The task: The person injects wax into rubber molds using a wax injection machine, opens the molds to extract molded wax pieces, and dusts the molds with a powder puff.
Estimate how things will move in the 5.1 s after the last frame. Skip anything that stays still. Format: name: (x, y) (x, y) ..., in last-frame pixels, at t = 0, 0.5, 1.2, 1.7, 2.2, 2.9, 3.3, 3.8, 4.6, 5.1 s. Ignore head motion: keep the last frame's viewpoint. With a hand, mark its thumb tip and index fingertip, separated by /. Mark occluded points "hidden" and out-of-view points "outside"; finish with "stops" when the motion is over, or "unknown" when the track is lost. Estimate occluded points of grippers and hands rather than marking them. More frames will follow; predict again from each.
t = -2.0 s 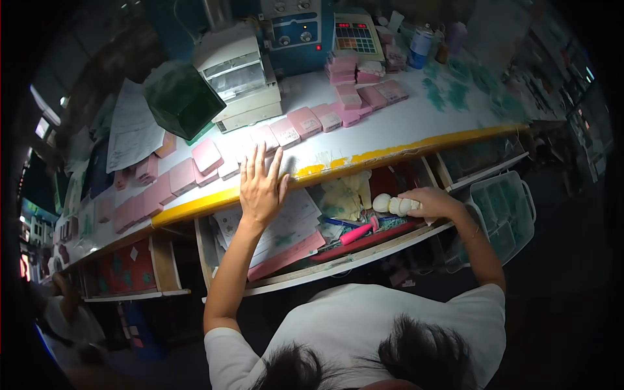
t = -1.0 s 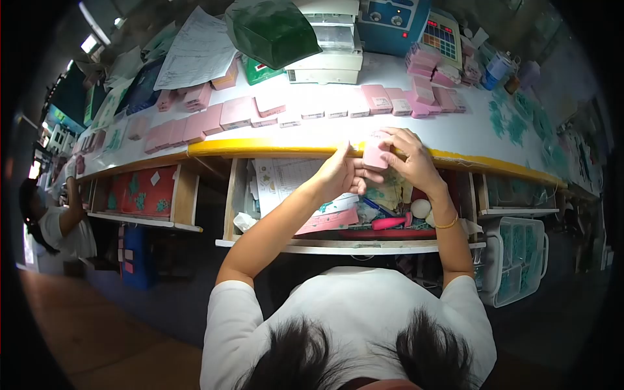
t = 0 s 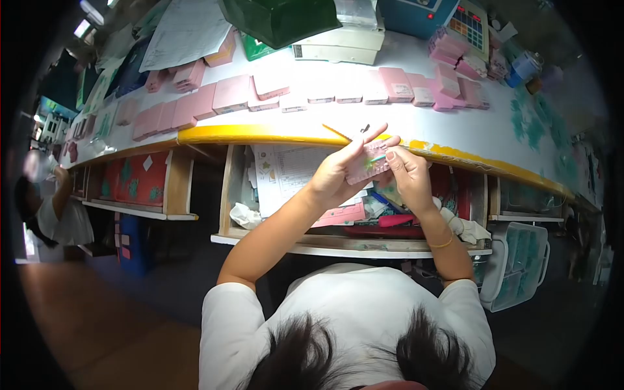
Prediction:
white cloth powder puff: (454, 223) (454, 223) (454, 223) (454, 223) (454, 223) (454, 223) (454, 223) (454, 223) (454, 223) (482, 228)
pink rubber mold with ridged inner edges: (371, 162) (353, 169) hidden hidden hidden (347, 171) (349, 170) (377, 185) (393, 202) (382, 183)
spiky green wax piece: (375, 162) (358, 173) (371, 173) (377, 168) (376, 168) (378, 165) (380, 163) (445, 174) (512, 187) hidden
left hand: (359, 133)/(387, 128) (344, 133)/(374, 150) (370, 160)/(373, 161) (373, 167)/(371, 166) (370, 166)/(369, 166) (370, 165)/(369, 160) (376, 172)/(371, 168) (395, 192)/(391, 185) (406, 207)/(404, 202) (389, 160)/(405, 167)
right hand: (386, 156)/(381, 160) (370, 177)/(375, 170) (382, 176)/(385, 171) (387, 171)/(391, 168) (389, 171)/(392, 168) (389, 169)/(394, 165) (391, 168)/(396, 163) (454, 182)/(458, 184) (515, 194)/(515, 194) (450, 219)/(459, 206)

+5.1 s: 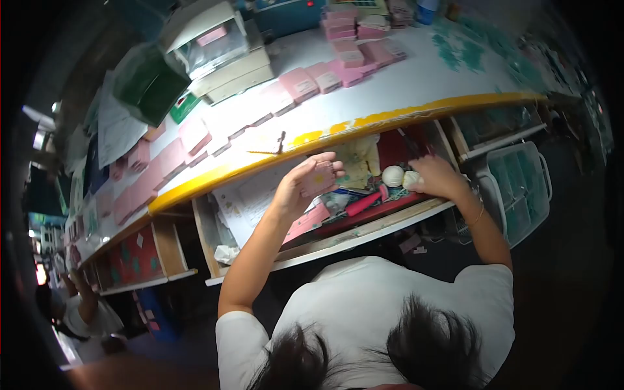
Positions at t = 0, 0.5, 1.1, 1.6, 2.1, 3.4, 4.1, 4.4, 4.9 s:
white cloth powder puff: (410, 180) (341, 191) (405, 158) (399, 162) (383, 176) (395, 176) (399, 183) stops
pink rubber mold with ridged inner edges: (317, 179) (320, 163) (325, 143) (322, 113) (322, 113) (320, 114) (308, 124) (324, 119) (341, 110)
pink rubber mold with handwritten label: (212, 36) (212, 36) (212, 36) (212, 36) (212, 36) (212, 36) (212, 36) (212, 36) (210, 54)
clear plastic mold tray: (218, 52) (218, 52) (218, 52) (218, 52) (218, 52) (218, 52) (218, 52) (218, 52) (222, 80)
left hand: (312, 156)/(335, 155) (303, 165)/(327, 167) (323, 136)/(327, 128) (262, 162)/(268, 130) (299, 147)/(306, 126) (319, 133)/(320, 129) (316, 133)/(305, 107) (308, 113)/(305, 99) (203, 117)/(217, 121)
right hand: (415, 180)/(420, 164) (353, 204)/(353, 175) (403, 172)/(403, 142) (400, 175)/(401, 145) (391, 188)/(373, 149) (407, 191)/(392, 156) (325, 125)/(319, 85) (341, 117)/(339, 96) (344, 123)/(349, 100)

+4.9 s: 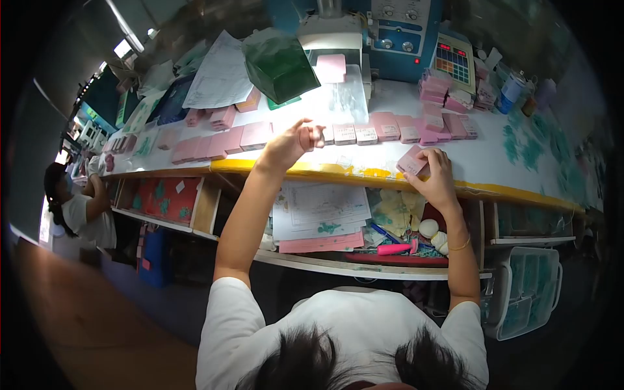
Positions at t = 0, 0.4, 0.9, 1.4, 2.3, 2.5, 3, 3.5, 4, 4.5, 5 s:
pink rubber mold with ridged inner edges: (412, 162) (411, 160) (384, 191) (358, 103) (334, 53) (330, 56) hidden hidden hidden hidden hidden
pink rubber mold with round yellow cavity: (458, 126) (458, 126) (458, 126) (458, 126) (458, 126) (458, 126) (458, 126) (476, 145) (395, 161) (392, 165) (381, 167)
pink rubber mold with handwritten label: (331, 68) (341, 123) stops
plain pink rubber mold: hidden hidden hidden hidden hidden hidden hidden hidden (309, 119) (172, 155) (180, 159)
clear plastic mold tray: (339, 96) (336, 174) (368, 195) (353, 141) (335, 67) stops
left hand: (307, 115)/(317, 124) (319, 192)/(332, 204) (346, 227)/(365, 214) (323, 159)/(344, 169) (322, 78)/(326, 79) (326, 80)/(335, 87) (344, 120)/(331, 88) (345, 114)/(336, 94) (321, 125)/(315, 109) (175, 151)/(171, 150) (292, 159)/(314, 178)
right hand: (411, 173)/(422, 156) (414, 174)/(422, 156) (385, 204)/(391, 195) (417, 166)/(421, 146) (417, 167)/(416, 155) (417, 167)/(416, 156) (427, 157)/(427, 149) (474, 151)/(483, 148) (391, 175)/(401, 157) (390, 176)/(397, 161) (377, 182)/(387, 160)

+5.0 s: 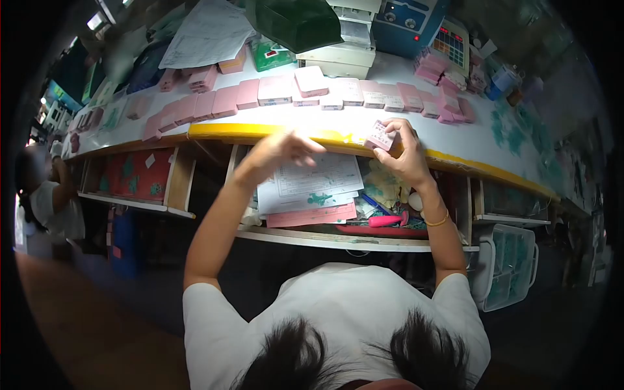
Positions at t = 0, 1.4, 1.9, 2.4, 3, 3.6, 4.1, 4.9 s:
pink rubber mold with round yellow cavity: (381, 136) (368, 136) (372, 137) (359, 141) (351, 145) (337, 163) (338, 173) (342, 176)
ring-shaped green wax piece: hidden hidden hidden hidden (355, 146) (341, 162) (342, 173) (347, 173)
left hand: (291, 122)/(313, 144) (356, 166)/(368, 146) (359, 162)/(369, 141) (366, 147)/(374, 154) (350, 147)/(368, 131) (326, 125)/(365, 139) (334, 140)/(357, 157) (353, 151)/(362, 166)
right hand: (379, 151)/(390, 130) (374, 133)/(376, 129) (409, 108)/(408, 100) (377, 158)/(381, 133) (374, 159)/(373, 149) (377, 156)/(376, 151) (371, 164)/(367, 162) (355, 178)/(358, 173)

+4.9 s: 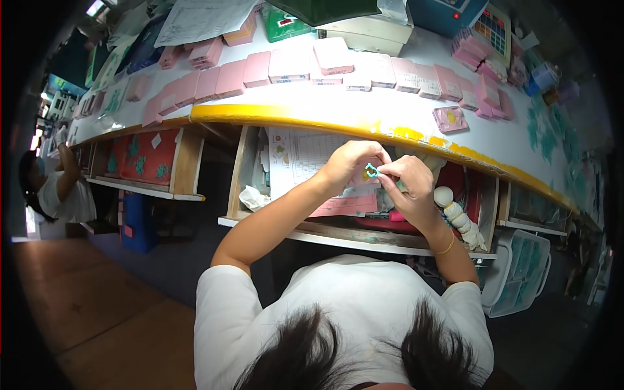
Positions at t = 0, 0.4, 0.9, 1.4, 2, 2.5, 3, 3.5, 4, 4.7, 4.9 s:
white cloth powder puff: (455, 214) (455, 214) (455, 214) (455, 214) (414, 197) (435, 197) (455, 186) (511, 255) (417, 207) (459, 206) (459, 206)
pink rubber mold with round yellow cavity: (366, 173) (368, 169) (344, 123) (405, 169) (406, 163) (407, 157) (396, 101) (404, 181) (398, 173) (410, 125) (418, 128)
left hand: (381, 145)/(389, 162) (381, 150)/(389, 163) (355, 131)/(371, 106) (412, 150)/(429, 150) (388, 155)/(402, 169) (406, 142)/(416, 149) (451, 135)/(462, 122) (410, 163)/(417, 169) (400, 154)/(409, 164) (400, 139)/(423, 115) (412, 137)/(425, 123)
right hand: (381, 177)/(385, 173) (385, 173)/(391, 169) (522, 270)/(523, 269) (482, 224)/(490, 220) (424, 217)/(438, 196) (430, 211)/(443, 198) (449, 198)/(461, 182) (466, 238)/(491, 222) (426, 220)/(438, 205) (445, 161)/(450, 138) (449, 122)/(452, 103)

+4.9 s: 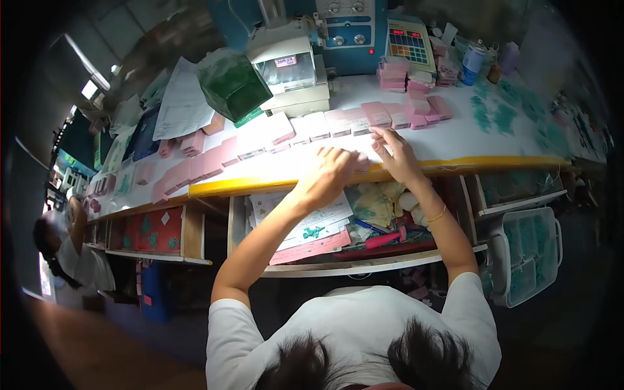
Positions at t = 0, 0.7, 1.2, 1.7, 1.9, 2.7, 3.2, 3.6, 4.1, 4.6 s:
pink rubber mold with ridged inner edges: (286, 61) (286, 61) (286, 61) (286, 61) (283, 66) (317, 123) stops
pink rubber mold with round yellow cavity: (359, 162) (391, 148) (389, 148) (385, 152) (386, 152) (351, 181) (349, 166) (284, 80) (284, 63) hidden
clear plastic mold tray: (290, 75) (290, 75) (290, 75) (290, 75) (290, 88) (342, 199) (347, 199) (291, 107) (289, 76) (292, 77)
left hand: (349, 171)/(356, 156) (335, 319)/(334, 311) outside (274, 87)/(288, 94) (268, 107)/(281, 108) (331, 235)/(346, 220) (329, 225)/(346, 223) (259, 134)/(280, 135) (268, 92)/(277, 90) (287, 91)/(292, 99)
right hand: (374, 146)/(374, 130) (398, 139)/(404, 130) (383, 161)/(390, 141) (385, 167)/(390, 144) (384, 166)/(391, 144) (357, 193)/(358, 174) (362, 183)/(363, 152) (382, 162)/(381, 143) stops

